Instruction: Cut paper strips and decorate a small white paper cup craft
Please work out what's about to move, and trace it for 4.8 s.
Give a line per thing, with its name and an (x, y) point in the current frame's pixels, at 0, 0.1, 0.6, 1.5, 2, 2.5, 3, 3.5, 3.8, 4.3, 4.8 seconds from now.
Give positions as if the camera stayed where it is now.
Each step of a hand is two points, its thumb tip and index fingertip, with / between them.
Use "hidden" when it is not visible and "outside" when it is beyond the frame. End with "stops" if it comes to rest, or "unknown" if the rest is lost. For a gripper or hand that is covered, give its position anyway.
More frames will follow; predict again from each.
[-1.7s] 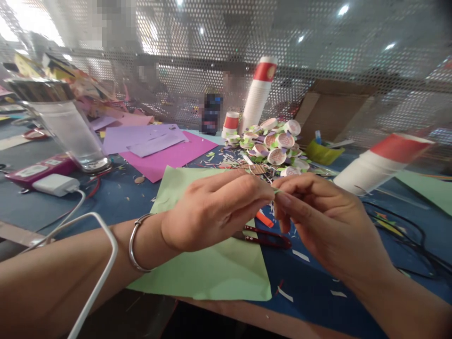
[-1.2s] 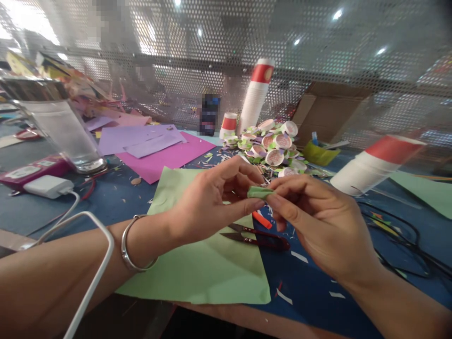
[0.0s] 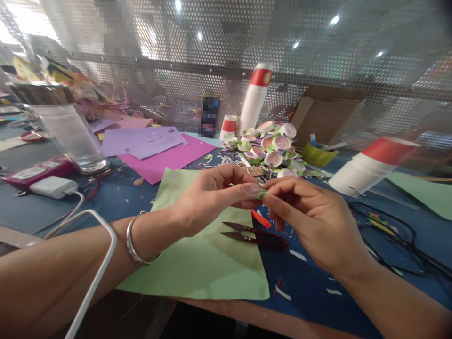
small folded green paper piece: (260, 194) (257, 195) (254, 199) (261, 197) (260, 198) (257, 199) (235, 172) (234, 170) (238, 174) (247, 184) (248, 191)
dark red thread snips: (257, 236) (257, 236) (257, 236) (257, 236) (257, 236) (257, 236) (251, 233) (257, 220) (278, 205) (262, 191) (258, 195)
left hand: (269, 191)/(256, 188) (268, 187)/(253, 189) (259, 189)/(246, 194) (277, 203)/(250, 200) (267, 199)/(256, 184) (257, 200)/(252, 199) (233, 171)/(229, 174) (231, 170)/(227, 172) (239, 173)/(232, 178) (246, 184)/(241, 187) (250, 191)/(243, 193)
right hand: (261, 197)/(267, 204) (259, 197)/(265, 203) (258, 200)/(265, 206) (258, 200)/(272, 193) (263, 193)/(271, 191) (257, 197)/(267, 192) (247, 236)/(250, 239) (256, 211)/(256, 221) (271, 189)/(270, 195) (261, 195)/(256, 190) (255, 199)/(255, 197)

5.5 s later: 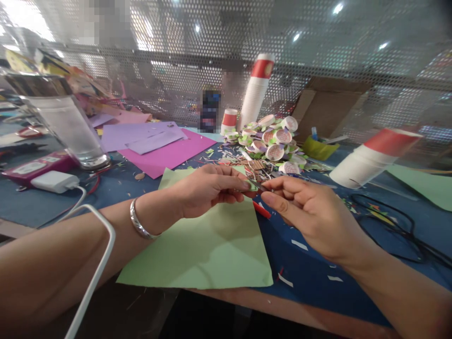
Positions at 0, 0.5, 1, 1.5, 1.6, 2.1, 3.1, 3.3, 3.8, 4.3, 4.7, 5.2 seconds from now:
small folded green paper piece: (251, 186) (252, 188) (253, 188) (256, 188) (257, 189) (256, 189) (257, 179) (266, 185) (266, 187) (263, 187) (257, 176) (261, 177)
dark red thread snips: (261, 189) (260, 190) (261, 192) (262, 189) (265, 189) (264, 188) (266, 171) (273, 168) (280, 168) (280, 169) (274, 171) (272, 175)
left hand: (252, 184)/(246, 187) (250, 187)/(245, 189) (250, 187)/(246, 188) (257, 189)/(250, 190) (259, 189)/(251, 190) (266, 185)/(251, 191) (260, 176)/(251, 183) (261, 184)/(261, 190) (275, 181)/(262, 188) (276, 180)/(258, 196) (261, 170)/(251, 183) (262, 173)/(258, 181)
right hand: (257, 192)/(259, 197) (258, 193)/(257, 199) (259, 193)/(260, 204) (259, 193)/(263, 206) (260, 194)/(262, 207) (261, 193)/(260, 210) (271, 173)/(266, 191) (267, 174)/(266, 189) (263, 182)/(268, 183) (268, 180)/(268, 182) (266, 181)/(262, 185) (267, 184)/(260, 195)

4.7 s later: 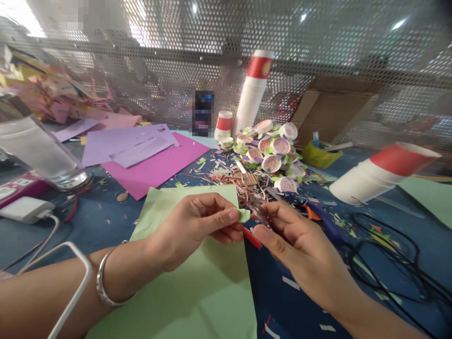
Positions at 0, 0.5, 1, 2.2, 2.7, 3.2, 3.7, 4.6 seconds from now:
small folded green paper piece: (244, 216) (247, 220) (250, 225) (255, 233) (244, 243) (237, 216) (234, 212) (235, 217)
dark red thread snips: (261, 218) (258, 225) (261, 231) (274, 219) (264, 235) (257, 219) (249, 219) (252, 223)
left hand: (247, 211)/(237, 221) (248, 217)/(244, 223) (252, 222)/(246, 228) (239, 250)/(259, 244) (255, 249)/(250, 236) (243, 218)/(231, 219) (242, 217)/(227, 218) (253, 217)/(230, 219)
right hand: (253, 225)/(250, 221) (253, 232)/(247, 236) (256, 236)/(254, 249) (256, 228)/(258, 232) (246, 234)/(246, 234) (252, 226)/(246, 216) (247, 231)/(242, 221) (249, 232)/(247, 236)

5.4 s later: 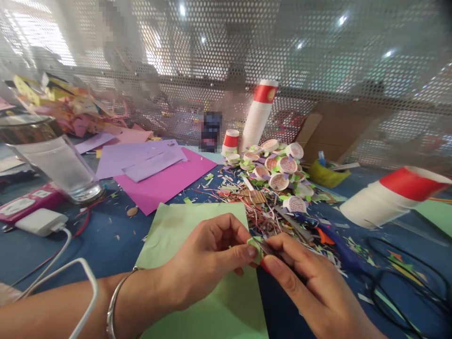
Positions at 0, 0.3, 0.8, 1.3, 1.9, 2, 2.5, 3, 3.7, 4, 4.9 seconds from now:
small folded green paper piece: (255, 249) (256, 250) (256, 254) (256, 259) (252, 256) (253, 257) (254, 259) (253, 260) (255, 251) (246, 229) (250, 232)
dark red thread snips: (270, 250) (271, 252) (270, 254) (269, 253) (264, 253) (265, 254) (266, 256) (265, 256) (276, 251) (275, 241) (276, 259)
left hand: (278, 257)/(247, 246) (276, 251)/(248, 247) (277, 259)/(250, 246) (275, 260)/(250, 251) (266, 257)/(248, 250) (265, 257)/(248, 251) (263, 262)/(247, 257) (264, 262)/(245, 253) (267, 254)/(252, 250) (244, 226)/(238, 227) (249, 230)/(240, 228)
right hand: (265, 256)/(265, 270) (264, 256)/(268, 275) (265, 257)/(268, 280) (266, 260)/(267, 280) (262, 259)/(263, 278) (260, 260)/(262, 279) (261, 265)/(259, 278) (264, 263)/(262, 276) (256, 261)/(256, 256) (276, 250)/(261, 262) (274, 249)/(259, 278)

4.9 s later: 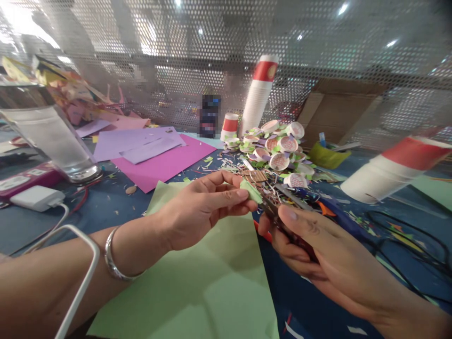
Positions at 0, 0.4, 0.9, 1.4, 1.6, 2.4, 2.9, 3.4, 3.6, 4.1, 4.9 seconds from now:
small folded green paper piece: (251, 192) (256, 202) (260, 206) (260, 204) (259, 204) (257, 207) (260, 211) (259, 214) (261, 217) (262, 221) (263, 222)
dark red thread snips: (278, 216) (279, 221) (282, 227) (284, 226) (282, 226) (278, 229) (281, 232) (279, 230) (279, 233) (280, 234) (300, 216)
left hand: (250, 190)/(241, 189) (261, 206)/(248, 197) (264, 209)/(248, 193) (262, 207)/(240, 192) (262, 208)/(240, 193) (263, 212)/(234, 194) (266, 214)/(228, 198) (283, 218)/(227, 203) (282, 219)/(227, 205) (289, 226)/(238, 210) (284, 235)/(260, 214)
right hand: (276, 204)/(261, 236) (279, 207)/(266, 239) (278, 213)/(279, 251) (281, 212)/(276, 251) (279, 213)/(278, 251) (273, 220)/(280, 256) (276, 217)/(286, 259) (270, 217)/(281, 258) (269, 218)/(283, 260) (270, 220)/(285, 262) (265, 219)/(269, 232)

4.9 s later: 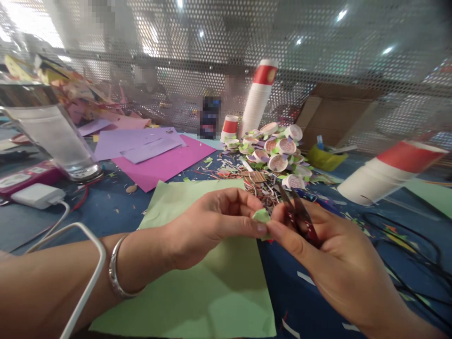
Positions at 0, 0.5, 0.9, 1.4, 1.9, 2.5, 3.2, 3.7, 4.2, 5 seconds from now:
small folded green paper piece: (261, 220) (252, 212) (256, 219) (259, 221) (260, 221) (260, 227) (251, 215) (256, 218) (256, 222) (250, 226)
dark red thread snips: (297, 215) (266, 214) (267, 216) (270, 217) (269, 219) (271, 226) (270, 213) (268, 220) (270, 221) (278, 225)
left hand: (281, 232)/(258, 212) (274, 210)/(251, 212) (273, 221)/(254, 216) (270, 222)/(255, 216) (269, 223)/(254, 218) (272, 230)/(254, 221) (270, 217)/(251, 214) (270, 225)/(254, 220) (272, 227)/(253, 221) (256, 238)/(256, 212)
right hand: (264, 218)/(267, 230) (264, 214)/(270, 238) (265, 223)/(262, 244) (267, 223)/(271, 249) (267, 225)/(270, 249) (263, 229)/(268, 251) (266, 220)/(264, 223) (261, 225)/(263, 235) (264, 227)/(263, 237) (258, 227)/(260, 224)

